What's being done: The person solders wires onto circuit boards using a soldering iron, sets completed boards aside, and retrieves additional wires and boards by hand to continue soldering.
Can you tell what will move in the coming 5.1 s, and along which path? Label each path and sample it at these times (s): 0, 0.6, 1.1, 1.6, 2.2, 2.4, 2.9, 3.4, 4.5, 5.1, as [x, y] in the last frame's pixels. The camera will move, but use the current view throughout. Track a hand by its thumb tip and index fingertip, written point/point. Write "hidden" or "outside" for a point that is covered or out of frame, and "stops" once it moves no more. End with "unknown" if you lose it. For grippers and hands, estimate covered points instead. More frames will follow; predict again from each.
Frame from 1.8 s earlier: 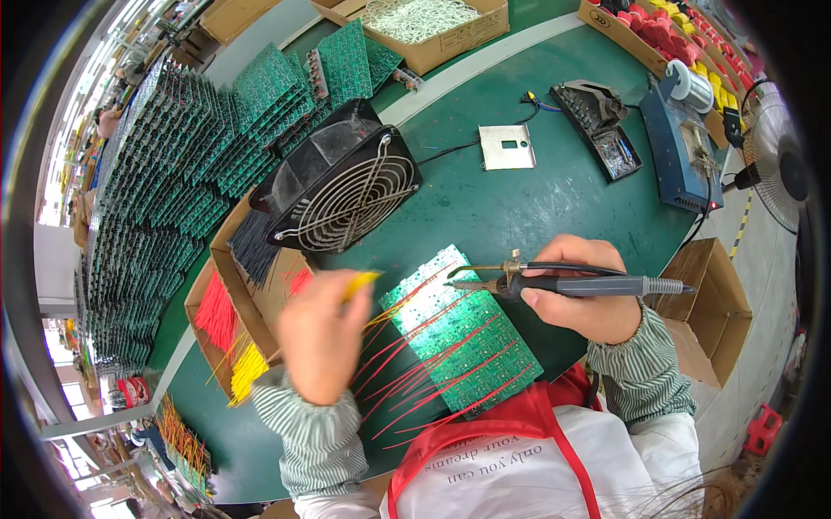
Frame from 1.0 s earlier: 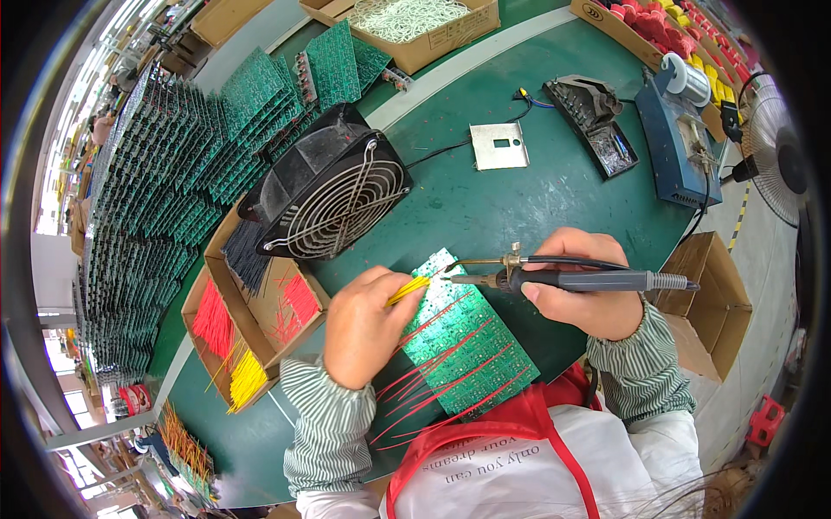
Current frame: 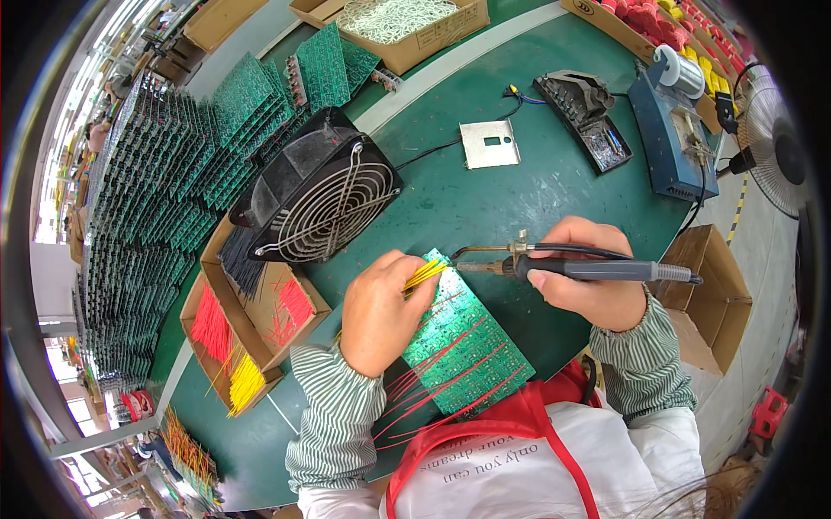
grey soldering iron: [579, 269] [573, 334] [538, 336] [545, 334] [559, 324] [558, 324] [552, 325] [569, 323] [582, 310] [599, 301]
small bunch of yellow wires: [423, 274] [380, 350] [382, 348] [379, 349] [403, 333] [404, 332] [403, 333] [357, 335] [420, 317] [441, 301]
left hand: [433, 279]/[423, 274] [379, 352]/[373, 342] [397, 349]/[386, 344] [389, 352]/[382, 345] [413, 336]/[403, 331] [413, 337]/[403, 332] [414, 337]/[403, 332] [364, 340]/[355, 332] [429, 323]/[418, 313] [446, 308]/[436, 300]
right hand: [535, 279]/[544, 264] [534, 344]/[541, 323] [492, 352]/[499, 335] [504, 348]/[511, 330] [518, 337]/[524, 320] [517, 337]/[524, 320] [513, 337]/[521, 319] [529, 335]/[536, 316] [544, 321]/[551, 303] [560, 310]/[567, 292]

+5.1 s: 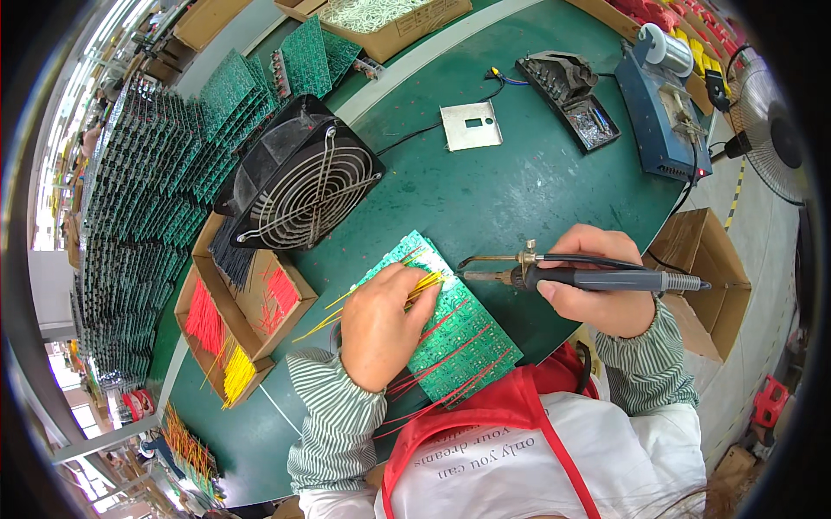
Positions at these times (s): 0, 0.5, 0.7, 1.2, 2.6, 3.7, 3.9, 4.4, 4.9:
grey soldering iron: [586, 279] [587, 281] [594, 288] [556, 351] [564, 333] [580, 321] [583, 319] [597, 316] [606, 310]
small bunch of yellow wires: [425, 284] [425, 284] [417, 290] [391, 354] [411, 343] [429, 326] [429, 326] [334, 310] [449, 310]
left hand: [430, 290]/[420, 283] [432, 290]/[421, 284] [419, 295]/[411, 289] [402, 360]/[391, 354] [422, 344]/[410, 340] [438, 330]/[428, 326] [439, 330]/[428, 325] [354, 317]/[348, 314] [456, 314]/[444, 311]
right hand: [545, 289]/[552, 270] [548, 290]/[555, 271] [555, 298]/[563, 278] [514, 368]/[521, 349] [524, 348]/[530, 328] unknown

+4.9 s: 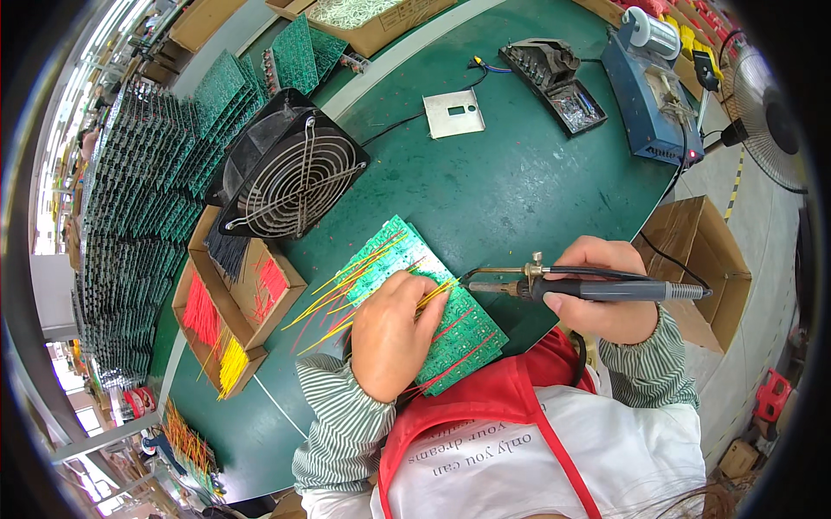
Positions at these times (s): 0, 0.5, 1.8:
grey soldering iron: [591, 291] [592, 290] [547, 352]
small bunch of yellow wires: [432, 295] [435, 293] [400, 368]
left hand: [440, 299]/[427, 296] [441, 297]/[428, 296] [408, 370]/[402, 366]
right hand: [551, 301]/[559, 282] [554, 299]/[561, 281] [509, 369]/[515, 348]

